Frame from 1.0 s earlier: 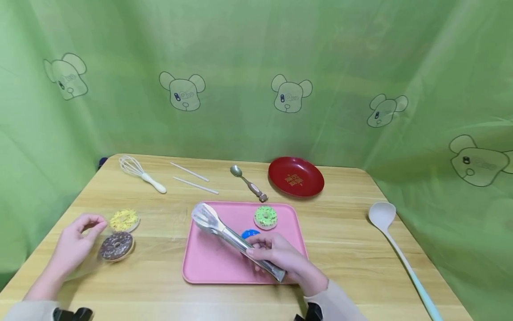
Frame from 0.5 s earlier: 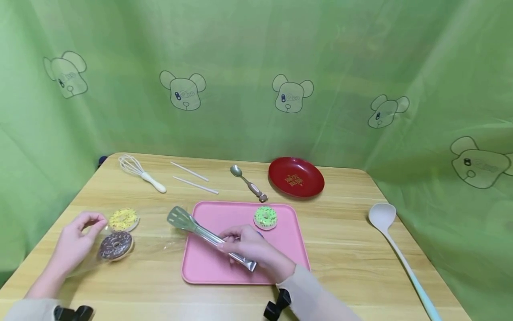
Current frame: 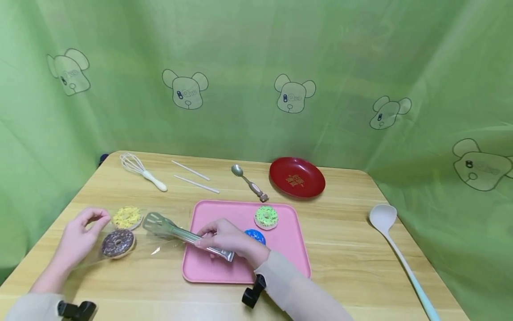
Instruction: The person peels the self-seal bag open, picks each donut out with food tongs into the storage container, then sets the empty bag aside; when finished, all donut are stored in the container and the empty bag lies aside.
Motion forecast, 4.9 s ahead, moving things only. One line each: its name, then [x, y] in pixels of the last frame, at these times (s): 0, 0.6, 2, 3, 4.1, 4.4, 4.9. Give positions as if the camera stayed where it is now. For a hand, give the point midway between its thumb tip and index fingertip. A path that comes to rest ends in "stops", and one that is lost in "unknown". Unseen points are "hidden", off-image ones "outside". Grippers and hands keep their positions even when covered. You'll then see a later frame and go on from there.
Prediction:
metal food tongs: [188, 236] [169, 238] [175, 243] [247, 238] [284, 228] [290, 227] [271, 222]
chocolate sprinkled donut: [118, 243] [118, 243] [120, 242] [197, 226] [234, 214] [237, 216] [237, 216]
right hand: [209, 241] [194, 240] [199, 243] [269, 240] [304, 231] [310, 230] [291, 227]

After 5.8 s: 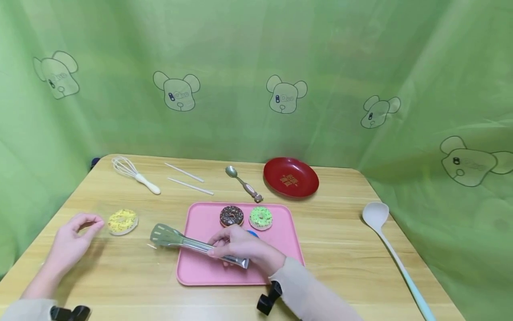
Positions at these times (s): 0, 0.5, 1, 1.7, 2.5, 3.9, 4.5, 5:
metal food tongs: [198, 246] [175, 241] [165, 235] [163, 236] [176, 237] [205, 248] [230, 252] [249, 265]
yellow sprinkled donut: [123, 222] [123, 222] [123, 222] [122, 223] [132, 224] [156, 234] [181, 233] [196, 243]
right hand: [222, 249] [199, 245] [188, 240] [184, 238] [197, 241] [226, 250] [252, 254] [270, 267]

